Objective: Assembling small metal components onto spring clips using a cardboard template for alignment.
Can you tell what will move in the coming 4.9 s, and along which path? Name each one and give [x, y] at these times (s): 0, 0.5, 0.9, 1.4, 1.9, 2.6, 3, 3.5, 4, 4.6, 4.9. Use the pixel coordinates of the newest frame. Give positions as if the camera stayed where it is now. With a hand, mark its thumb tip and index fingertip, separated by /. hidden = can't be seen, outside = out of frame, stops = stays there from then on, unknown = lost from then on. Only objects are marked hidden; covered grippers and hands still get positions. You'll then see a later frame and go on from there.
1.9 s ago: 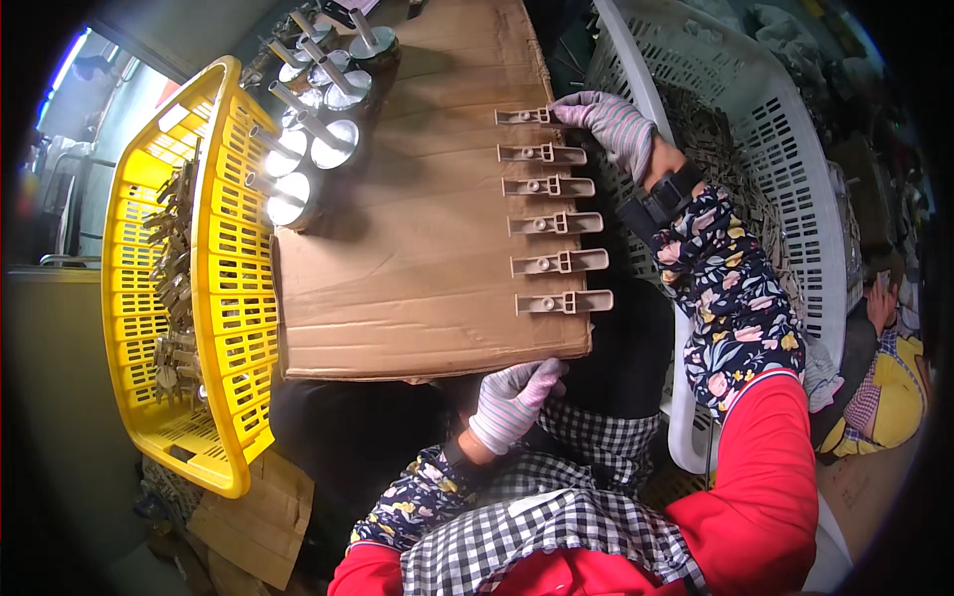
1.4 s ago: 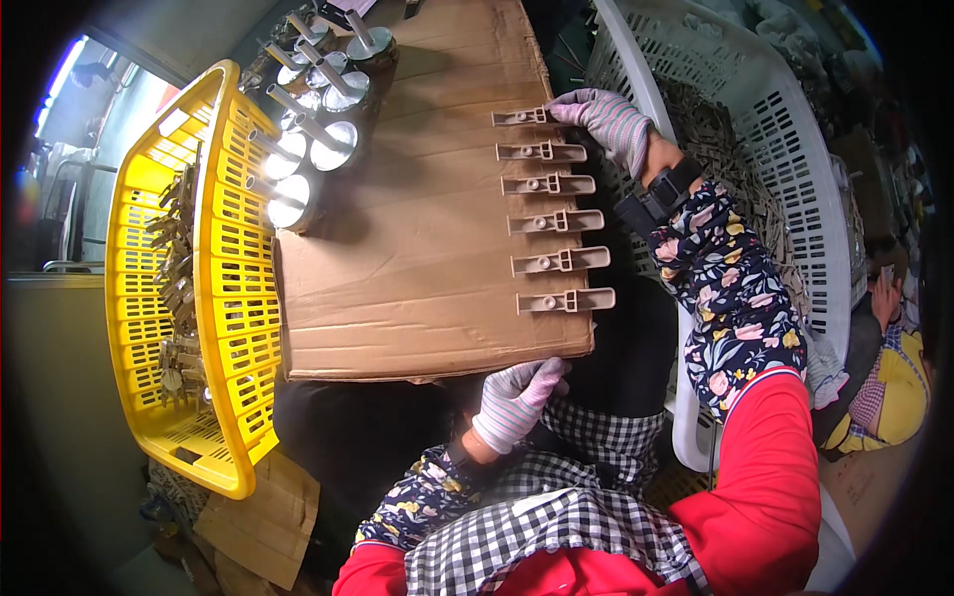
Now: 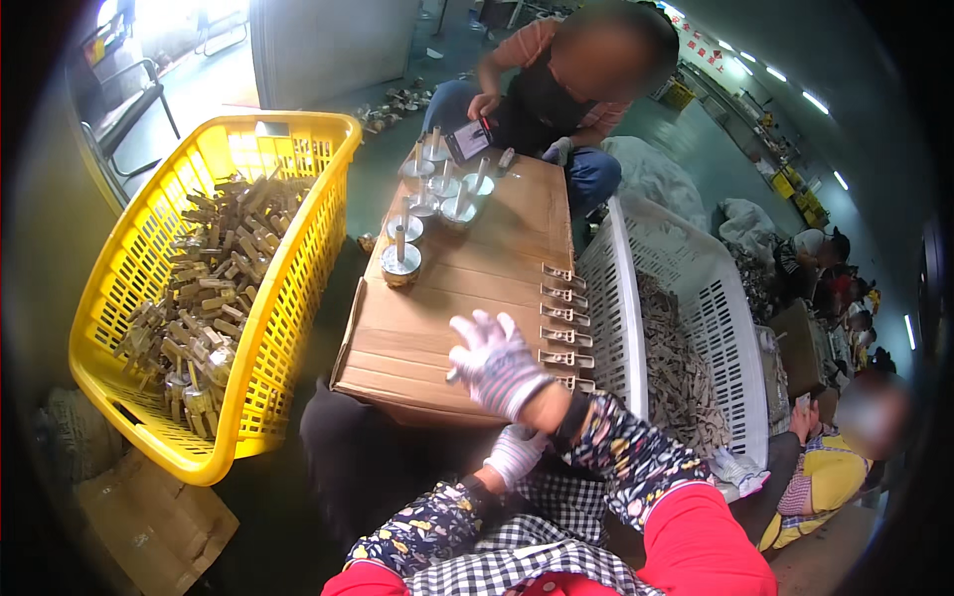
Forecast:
round metal hub with stem: [467, 372] [467, 367] [476, 380] [557, 354] [548, 357] [545, 361] [545, 359] [552, 351] [556, 349] [558, 333] [561, 322]
beige clip lever: [575, 384] [575, 384] [575, 384] [575, 384] hidden hidden hidden hidden [562, 354] hidden hidden
left hand: [548, 426]/[550, 426] [527, 419]/[533, 412] [543, 420]/[542, 413] [550, 419]/[550, 429] [555, 420]/[554, 428] [574, 380]/[573, 404] [533, 384]/[532, 334] [563, 371]/[532, 358] [554, 333]/[559, 336] [536, 318]/[511, 320] [560, 330]/[538, 333]
right hand: [465, 375]/[462, 358] [473, 389]/[468, 340] [484, 402]/[485, 346] [558, 381]/[572, 333] [553, 382]/[558, 340] [555, 383]/[552, 349] [554, 377]/[554, 348] [569, 329]/[567, 313] [560, 371]/[567, 314] [566, 361]/[562, 313] [560, 344]/[559, 307]

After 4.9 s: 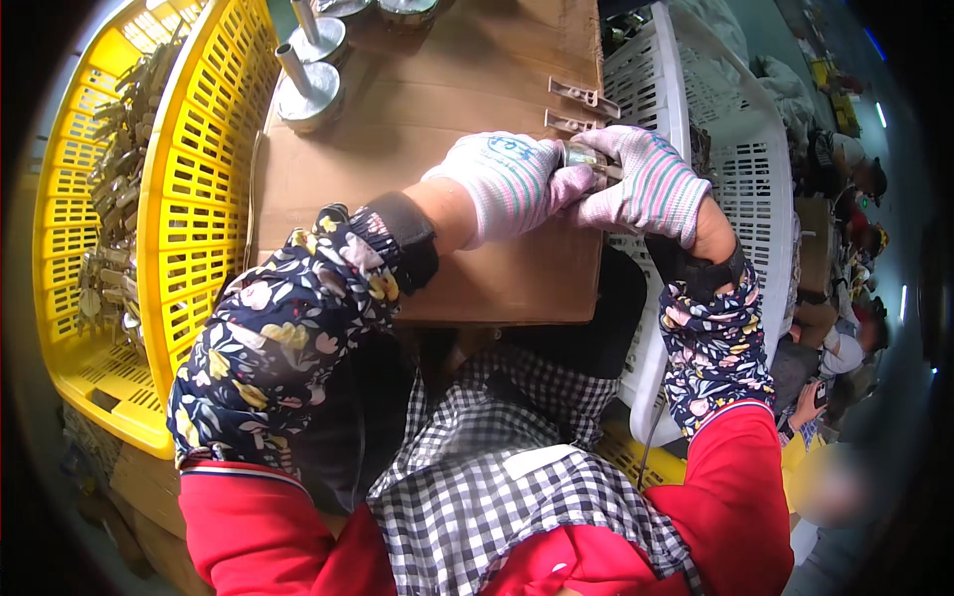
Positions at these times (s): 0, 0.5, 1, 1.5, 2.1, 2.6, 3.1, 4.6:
round metal hub with stem: [583, 164] [574, 144] [571, 139] [572, 140] [577, 110] [574, 88] [569, 39] [525, 231]
left hand: [583, 185]/[546, 178] [588, 93]/[575, 126] [544, 65]/[497, 108] [558, 113]/[517, 129] [581, 98]/[533, 112] [582, 79]/[548, 95] [565, 20]/[534, 32] [516, 198]/[502, 198]
right hand: [581, 206]/[582, 142] [575, 191]/[600, 100] [577, 178]/[593, 114] [573, 175]/[596, 118] [579, 147]/[595, 95] [589, 125]/[597, 111] [576, 75]/[574, 43] [540, 278]/[569, 189]

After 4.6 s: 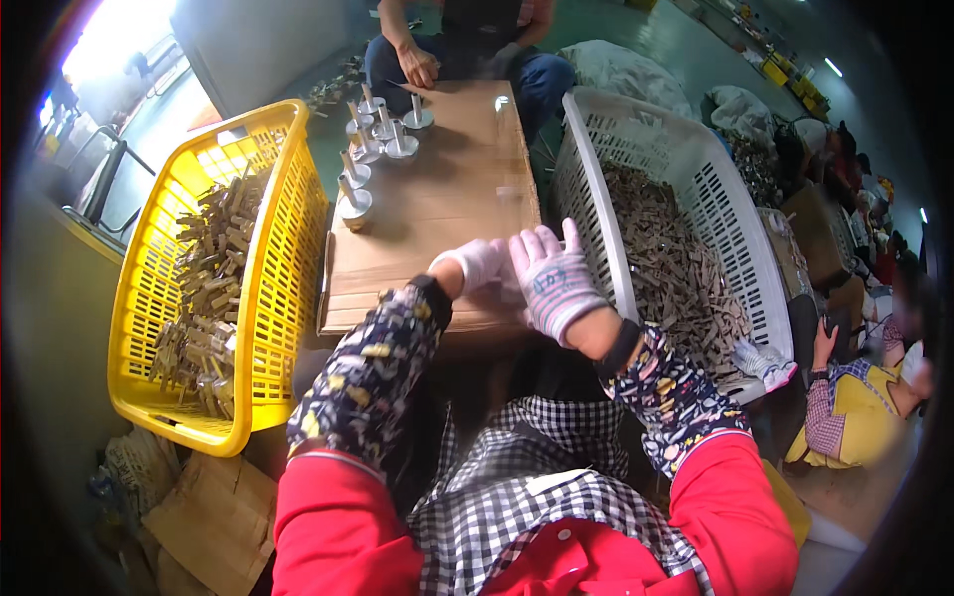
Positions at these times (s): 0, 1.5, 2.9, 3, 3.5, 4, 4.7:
round metal hub with stem: [510, 280] [514, 172] hidden hidden hidden hidden hidden
left hand: [502, 263]/[496, 269] [509, 157]/[502, 176] [496, 97]/[486, 118] [518, 102]/[505, 120] [507, 89]/[494, 114] [503, 90]/[500, 109] [498, 119]/[492, 139]
right hand: [524, 307]/[521, 238] [527, 187]/[526, 155] [511, 131]/[513, 110] [528, 132]/[526, 123] [520, 130]/[521, 98] [520, 123]/[525, 119] [522, 159]/[526, 139]

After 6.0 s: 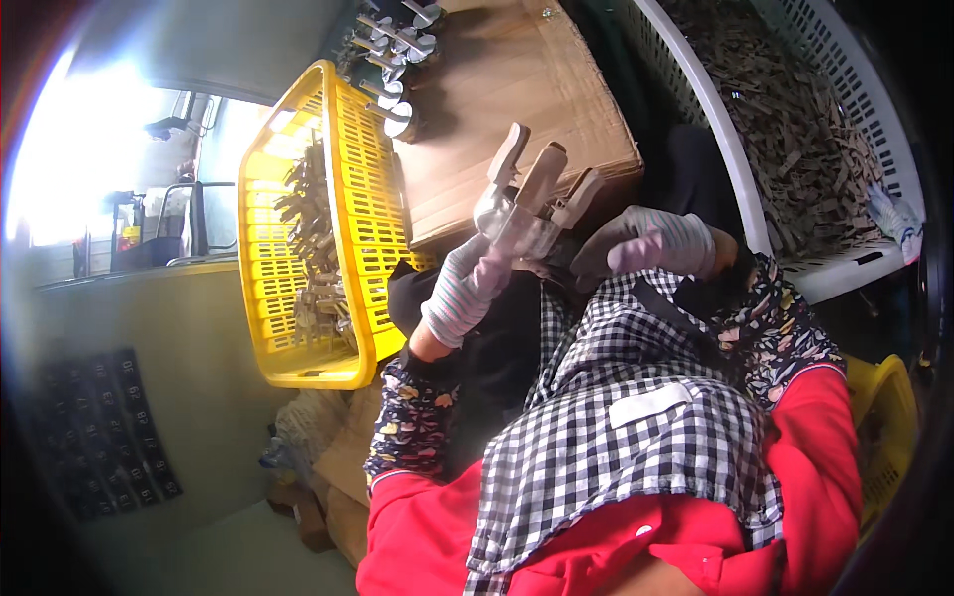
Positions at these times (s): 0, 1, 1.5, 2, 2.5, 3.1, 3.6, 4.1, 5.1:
round metal hub with stem: [514, 223] [508, 256] [526, 184] [520, 180] [510, 204] [546, 308] [537, 322] [534, 219] [321, 262]
left hand: [506, 250]/[521, 241] [493, 278]/[526, 309] [538, 232]/[550, 221] [476, 228]/[510, 193] [499, 245]/[543, 203] [552, 335]/[567, 266] [505, 336]/[534, 272] [517, 261]/[580, 249] [302, 244]/[314, 247]
right hand: [609, 254]/[584, 270] [564, 216]/[555, 210] [550, 208]/[520, 166] [510, 264]/[498, 182] [511, 286]/[491, 176] [559, 365]/[492, 287] [518, 443]/[507, 330] [533, 284]/[507, 252] [581, 269]/[569, 249]

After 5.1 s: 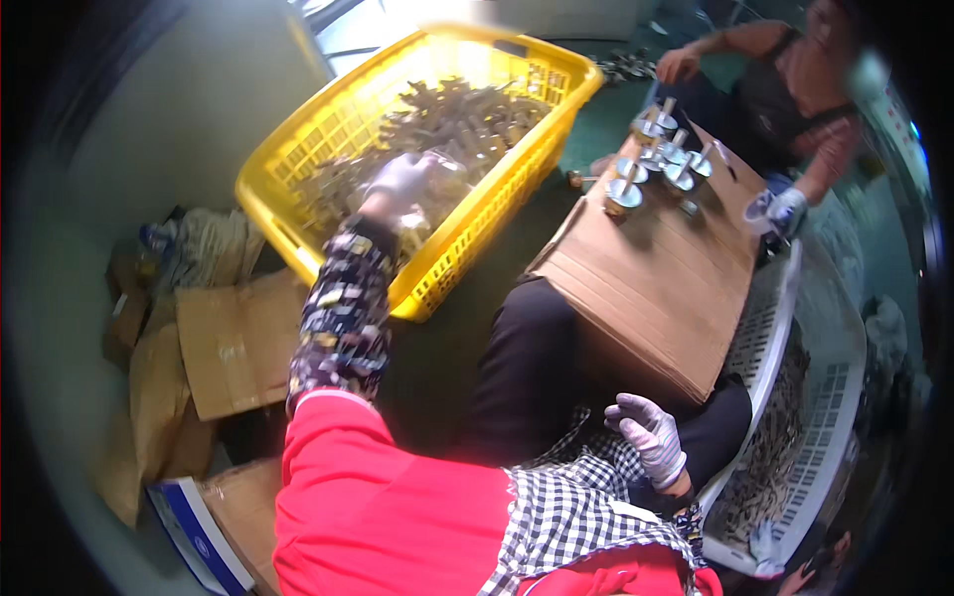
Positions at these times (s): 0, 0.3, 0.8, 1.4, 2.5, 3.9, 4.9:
left hand: [447, 153]/[439, 165] [582, 197]/[580, 198] [736, 213]/[725, 234] [746, 191]/[737, 225] [731, 203]/[732, 215] [708, 302]/[701, 308] [656, 374]/[648, 382]
right hand: [626, 419]/[623, 398] [622, 425]/[627, 400] [714, 493]/[719, 482] [705, 499]/[715, 491] [705, 494]/[714, 487] [721, 480]/[728, 472] [752, 419]/[755, 422]

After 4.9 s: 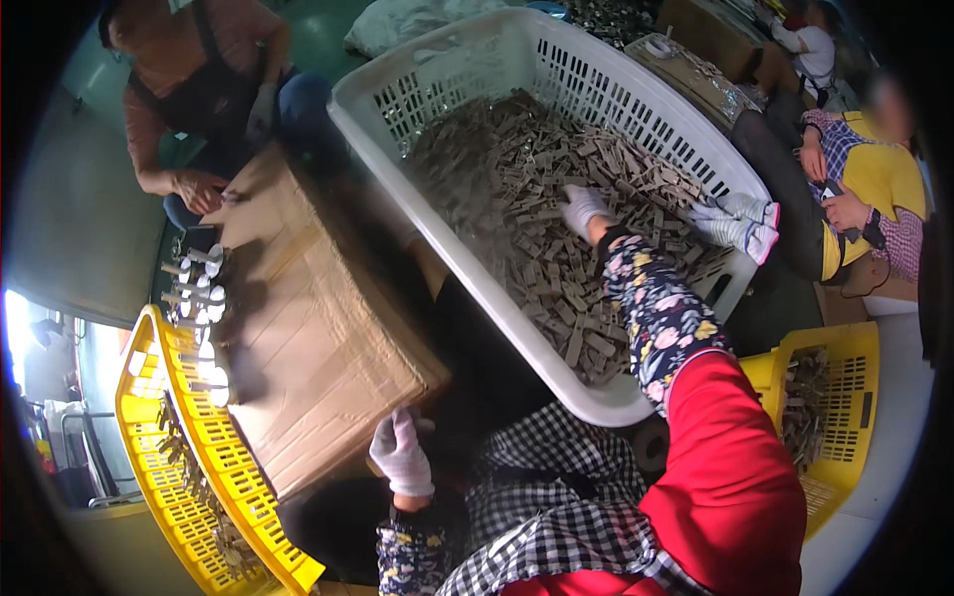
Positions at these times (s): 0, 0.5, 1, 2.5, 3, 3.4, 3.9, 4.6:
beige clip lever: hidden hidden [501, 258] [378, 364] [386, 355] [394, 353] stops
left hand: [398, 412]/[412, 412] [406, 412]/[422, 415] [412, 389]/[428, 384] [416, 391]/[436, 392] [410, 392]/[428, 394] [407, 396]/[424, 398] [425, 387]/[442, 389] [419, 395]/[439, 396]
right hand: [559, 203]/[568, 195] [533, 262]/[539, 253] [543, 246]/[531, 240] [406, 326]/[402, 326] [403, 329]/[412, 299] [561, 256]/[578, 236] [598, 221]/[602, 214] [391, 304]/[389, 298]

